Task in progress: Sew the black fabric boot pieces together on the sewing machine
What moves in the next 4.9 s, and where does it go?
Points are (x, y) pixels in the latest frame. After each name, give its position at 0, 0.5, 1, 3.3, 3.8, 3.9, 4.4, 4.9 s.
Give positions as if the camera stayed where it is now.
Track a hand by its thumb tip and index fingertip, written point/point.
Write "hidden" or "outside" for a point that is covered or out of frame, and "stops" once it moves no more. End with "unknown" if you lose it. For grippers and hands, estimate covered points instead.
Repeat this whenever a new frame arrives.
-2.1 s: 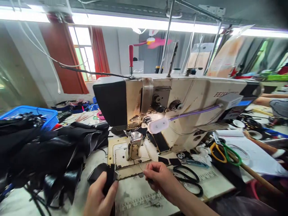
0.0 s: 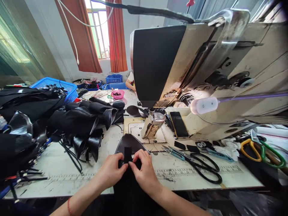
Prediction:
black fabric boot piece: (130, 177) (131, 176) (133, 175) (163, 126) (163, 127) (164, 128) (156, 126) (163, 124)
left hand: (125, 163)/(123, 166) (128, 162)/(125, 166) (131, 159)/(129, 161) (153, 115)/(153, 116) (153, 114)/(153, 116) (154, 114)/(153, 117) (153, 117)/(152, 118) (153, 113)/(149, 116)
right hand: (133, 162)/(134, 163) (134, 162)/(135, 163) (153, 183)/(140, 165) unknown

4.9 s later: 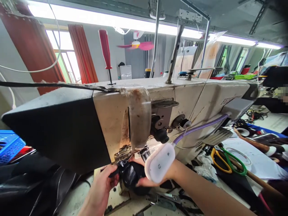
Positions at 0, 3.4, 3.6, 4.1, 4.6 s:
black fabric boot piece: (133, 177) (108, 181) (110, 191) outside outside
large black scissors: (173, 205) (173, 205) (186, 211) outside outside
left hand: (118, 165)/(115, 168) (111, 177)/(107, 156) (116, 199)/(114, 160) outside outside

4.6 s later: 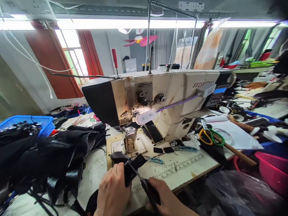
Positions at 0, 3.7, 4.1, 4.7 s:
black fabric boot piece: hidden hidden (124, 168) (121, 177)
large black scissors: (145, 185) (170, 161) stops
right hand: (146, 203)/(150, 195) (184, 135)/(186, 134) (184, 133)/(186, 135) (121, 172)/(120, 170)

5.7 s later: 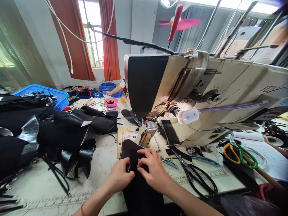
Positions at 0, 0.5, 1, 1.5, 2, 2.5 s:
black fabric boot piece: (140, 183) (139, 183) (138, 182) (138, 182) (139, 183) (143, 166)
left hand: (130, 173)/(134, 171) (132, 167)/(130, 170) (132, 165)/(129, 170) (133, 166)/(131, 169) (134, 165)/(131, 170) (140, 155)/(141, 156)
right hand: (140, 168)/(139, 170) (139, 164)/(139, 166) (139, 164)/(140, 164) (139, 164)/(141, 164) (139, 165)/(140, 164) (176, 186)/(148, 165)

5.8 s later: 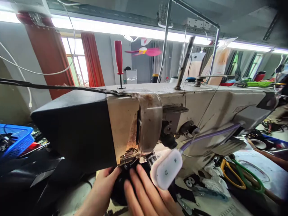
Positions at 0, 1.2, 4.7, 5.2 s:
black fabric boot piece: (124, 186) (129, 185) (91, 205) outside
left hand: (125, 165)/(125, 166) (122, 169)/(117, 187) outside/(96, 208) unknown
right hand: (136, 197)/(132, 183) (140, 193)/(132, 174) (126, 200)/(124, 196) outside

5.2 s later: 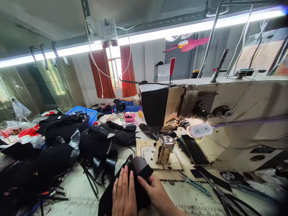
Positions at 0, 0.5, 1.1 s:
black fabric boot piece: (128, 189) (157, 191) (157, 187)
large black scissors: (220, 195) (220, 195) (231, 208)
right hand: (139, 177)/(137, 178) (177, 194)/(166, 184) (241, 209)/(227, 191)

